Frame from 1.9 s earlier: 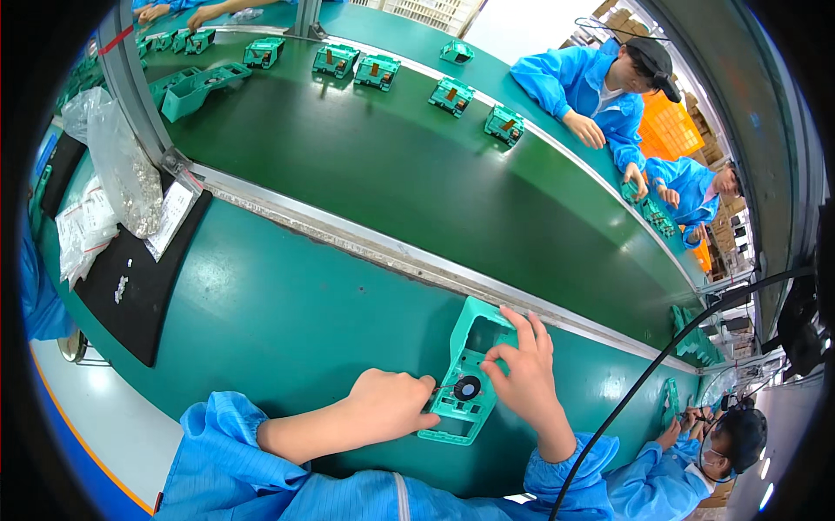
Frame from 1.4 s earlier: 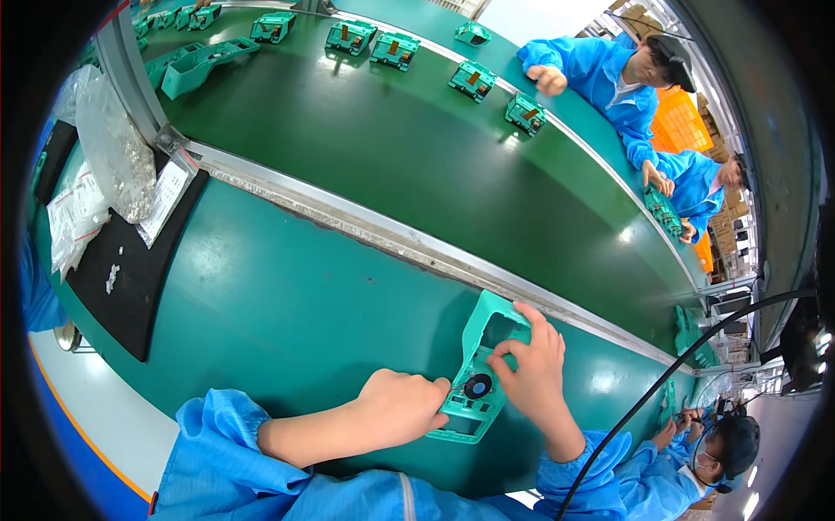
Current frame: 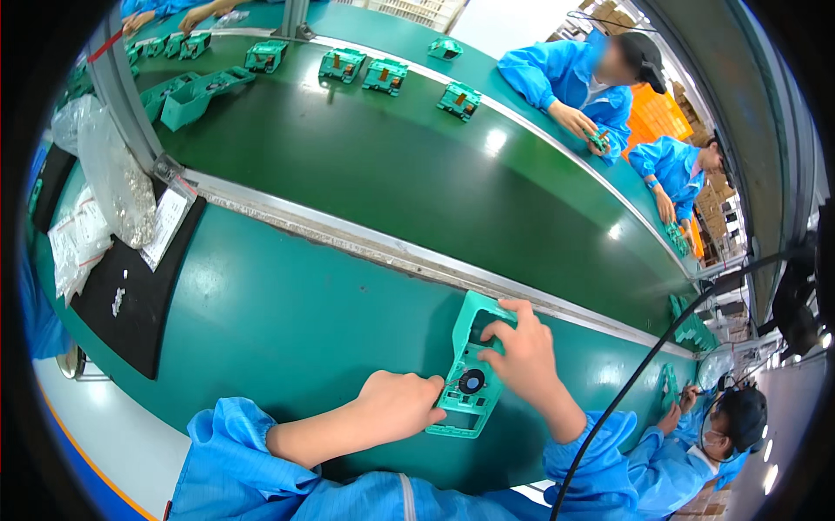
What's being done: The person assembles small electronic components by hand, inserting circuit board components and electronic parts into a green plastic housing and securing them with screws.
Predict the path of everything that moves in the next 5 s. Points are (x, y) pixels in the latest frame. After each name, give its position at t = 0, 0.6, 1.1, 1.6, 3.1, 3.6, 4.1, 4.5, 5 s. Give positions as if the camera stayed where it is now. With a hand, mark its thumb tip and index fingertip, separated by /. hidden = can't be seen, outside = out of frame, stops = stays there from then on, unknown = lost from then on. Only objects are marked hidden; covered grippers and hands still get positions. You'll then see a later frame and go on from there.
green plastic housing: (474, 365) (520, 374) (639, 382) (639, 382) (639, 382) (639, 382) hidden hidden hidden
green plastic housing: (205, 94) (205, 94) (205, 94) (205, 94) (205, 94) (205, 94) (205, 94) (242, 100) (512, 420)
left hand: (444, 415)/(427, 398) (416, 372)/(411, 378) (382, 331)/(384, 328) (354, 317)/(377, 317) (373, 343)/(379, 348) (386, 350)/(395, 359) (345, 217)/(341, 216) (241, 127)/(241, 129) (426, 330)/(445, 332)
right hand: (490, 354)/(495, 339) (557, 399)/(561, 395) (623, 386)/(639, 375) (360, 358)/(366, 348) (393, 364)/(402, 362) (403, 360)/(409, 358) (455, 355)/(460, 354) (436, 343)/(438, 340) (493, 365)/(502, 362)

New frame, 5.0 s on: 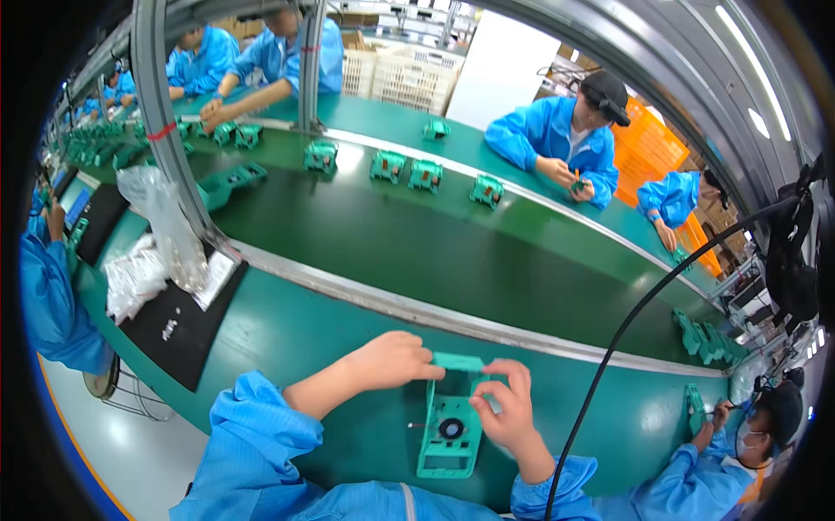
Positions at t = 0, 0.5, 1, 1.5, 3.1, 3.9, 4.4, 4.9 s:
green plastic housing: (451, 415) (468, 411) (470, 410) (452, 419) (652, 405) stops
green plastic housing: (231, 184) (231, 184) (231, 184) (231, 184) (248, 186) (460, 396) (451, 379) (440, 380)
left hand: (416, 371)/(433, 373) (442, 375)/(453, 376) (438, 376)/(452, 375) (430, 377)/(448, 377) (246, 192)/(247, 181) (412, 367)/(423, 355) (430, 384)/(446, 391) (438, 392)/(452, 398)
right hand: (474, 397)/(480, 393) (483, 402)/(485, 399) (485, 393)/(484, 377) (505, 405)/(500, 402) (392, 456)/(386, 440) (423, 409)/(431, 396) (435, 420)/(436, 409) (446, 403)/(450, 395)

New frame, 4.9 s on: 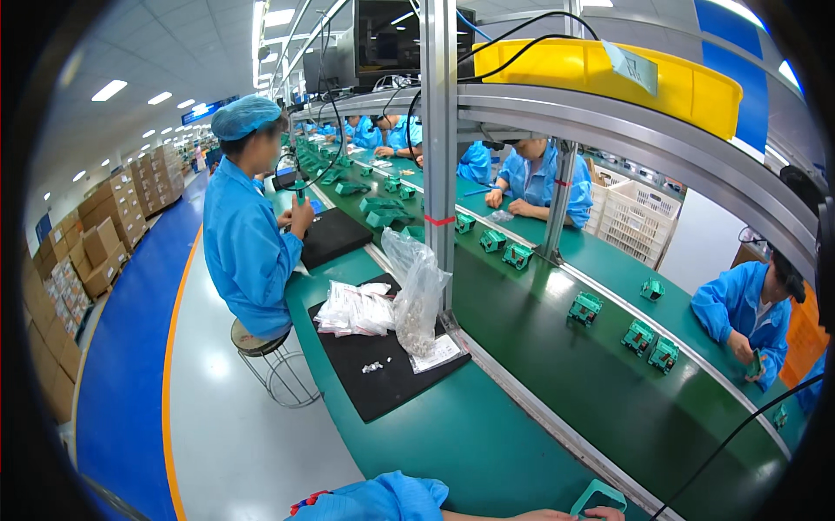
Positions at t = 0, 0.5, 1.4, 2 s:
green plastic housing: (596, 507) (586, 515) outside outside
left hand: (574, 520)/outside outside outside outside

